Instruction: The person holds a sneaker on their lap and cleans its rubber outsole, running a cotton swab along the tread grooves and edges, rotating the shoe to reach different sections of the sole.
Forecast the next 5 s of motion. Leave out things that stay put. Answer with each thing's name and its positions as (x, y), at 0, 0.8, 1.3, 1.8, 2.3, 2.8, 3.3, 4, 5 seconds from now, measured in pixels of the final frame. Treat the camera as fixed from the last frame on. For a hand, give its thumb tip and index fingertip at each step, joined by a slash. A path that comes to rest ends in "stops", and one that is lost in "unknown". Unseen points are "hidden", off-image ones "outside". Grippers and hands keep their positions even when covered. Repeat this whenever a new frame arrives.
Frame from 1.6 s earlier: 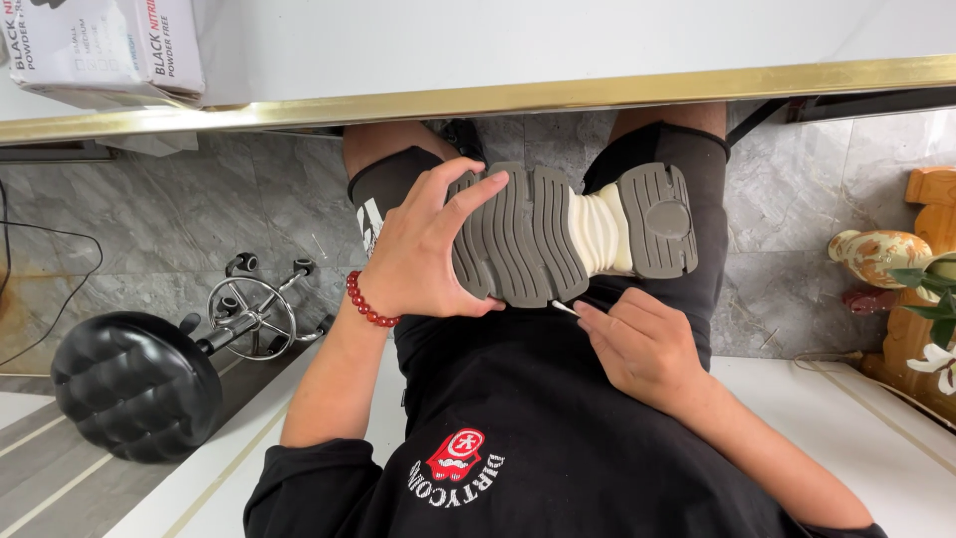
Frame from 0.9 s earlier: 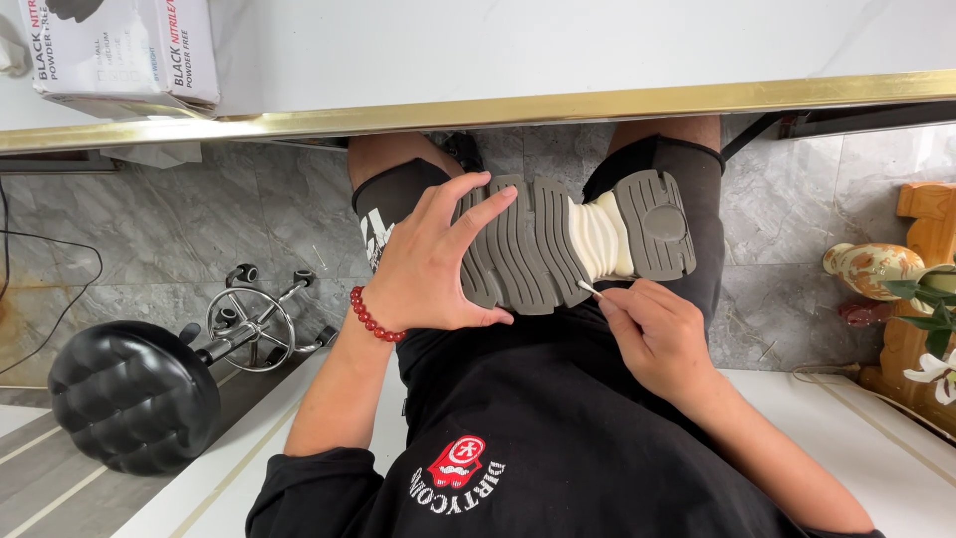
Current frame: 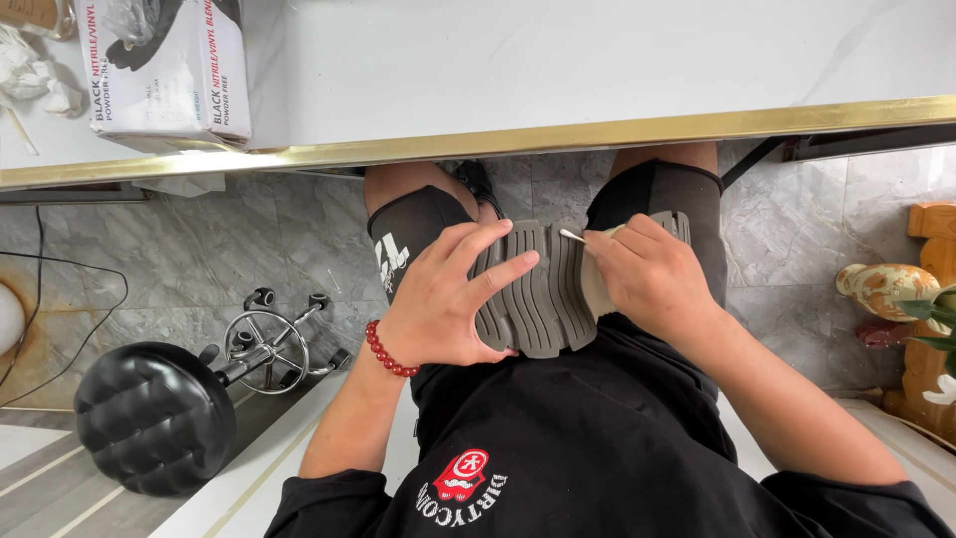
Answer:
sneaker with gray and cream sole: (575, 281) (585, 275) (563, 276) (584, 243) (579, 148) (541, 150) (531, 156) (641, 261) (609, 305)
cotton swab: (587, 242) (722, 210) (759, 252) outside outside outside outside (660, 78) (619, 330)
left hand: (509, 348)/(535, 259) (503, 349)/(526, 241) (482, 361)/(456, 316) (535, 365)/(463, 367) (595, 303)/(477, 317) (472, 236)/(462, 192) (456, 237)/(438, 199) (618, 316)/(549, 253) (557, 391)/(546, 239)
right hand: (599, 252)/(587, 235) (692, 223)/(682, 224) (771, 229)/(753, 240) outside/(910, 45) outside outside outside (664, 77)/(643, 114) (621, 320)/(623, 312)

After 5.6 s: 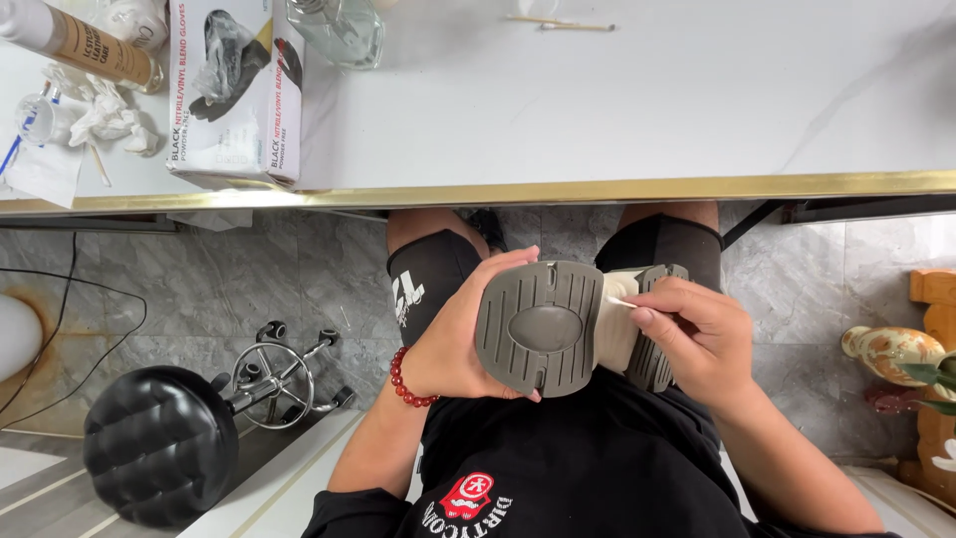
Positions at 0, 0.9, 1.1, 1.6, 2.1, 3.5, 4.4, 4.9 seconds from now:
sneaker with gray and cream sole: (584, 329) (560, 339) (558, 345) (564, 310) (538, 314) (577, 293) (576, 286) (580, 279)
cotton swab: (638, 306) (621, 283) (661, 157) (619, 116) outside (628, 275) (608, 263) (598, 288)
left hand: (535, 403)/(524, 259) (524, 408)/(513, 274) (520, 407)/(514, 282) (524, 377)/(512, 251) (513, 384)/(487, 263) (524, 369)/(525, 234) stops
right hand: (636, 307)/(631, 303) (622, 287)/(626, 286) (664, 164)/(666, 165) (622, 123)/(629, 119) outside (645, 280)/(651, 283) (609, 263)/(616, 252) (602, 286)/(608, 276)

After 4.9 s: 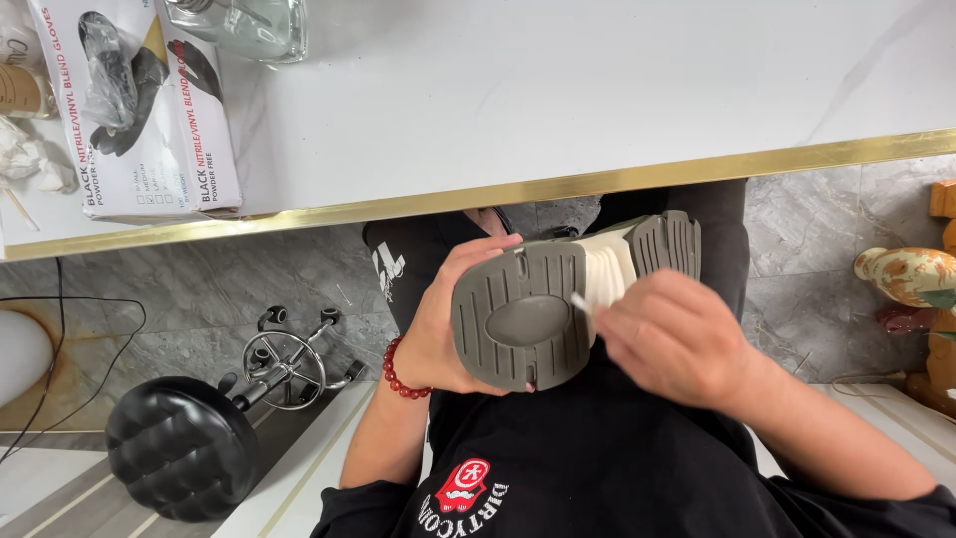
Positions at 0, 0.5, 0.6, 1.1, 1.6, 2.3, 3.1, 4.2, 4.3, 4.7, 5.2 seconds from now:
sneaker with gray and cream sole: (575, 299) (573, 301) (572, 303) (573, 302) (573, 301) (571, 320) (558, 318) (562, 332) stops
cotton swab: (596, 312) (588, 348) (598, 375) (608, 372) (599, 346) (599, 303) (581, 353) (602, 298) (582, 320) (603, 303) (575, 293)
left hand: (525, 394)/(502, 254) (520, 392)/(495, 251) (518, 392)/(492, 251) (519, 392)/(491, 250) (519, 391)/(492, 247) (524, 404)/(502, 266) (514, 405)/(490, 257) (515, 413)/(488, 264) (514, 411)/(485, 269) (514, 417)/(491, 272) (517, 410)/(494, 268)
right hand: (601, 307)/(607, 301) (591, 337)/(598, 331) (585, 361)/(596, 352) (592, 357)/(599, 348) (603, 359)/(598, 347) (595, 308)/(601, 302) (583, 352)/(582, 353) (589, 308)/(587, 312) (590, 314)/(591, 319) (591, 296)/(598, 294) (577, 296)/(575, 289)

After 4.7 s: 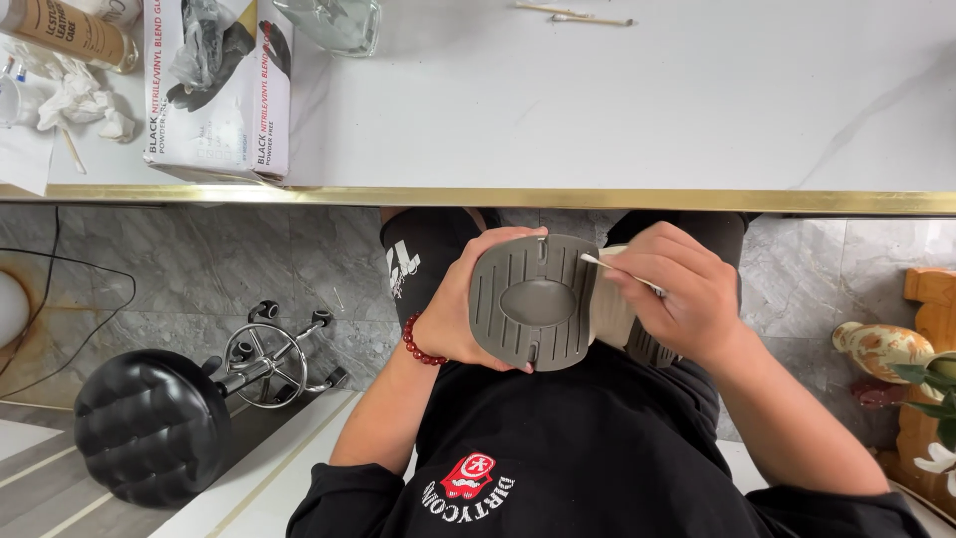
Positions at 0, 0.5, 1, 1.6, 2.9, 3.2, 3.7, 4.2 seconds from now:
sneaker with gray and cream sole: (580, 302) (576, 297) (579, 288) stops
cotton swab: (620, 273) (597, 261) (591, 284) (598, 282) (585, 339) (587, 331) (590, 330) (600, 336)
right hand: (610, 268)/(617, 264) (597, 266)/(598, 254) (597, 282)/(595, 273) (601, 280)/(600, 265) (589, 337)/(588, 324) (595, 326)/(595, 315) (594, 341)/(592, 329) (585, 340)/(591, 338)

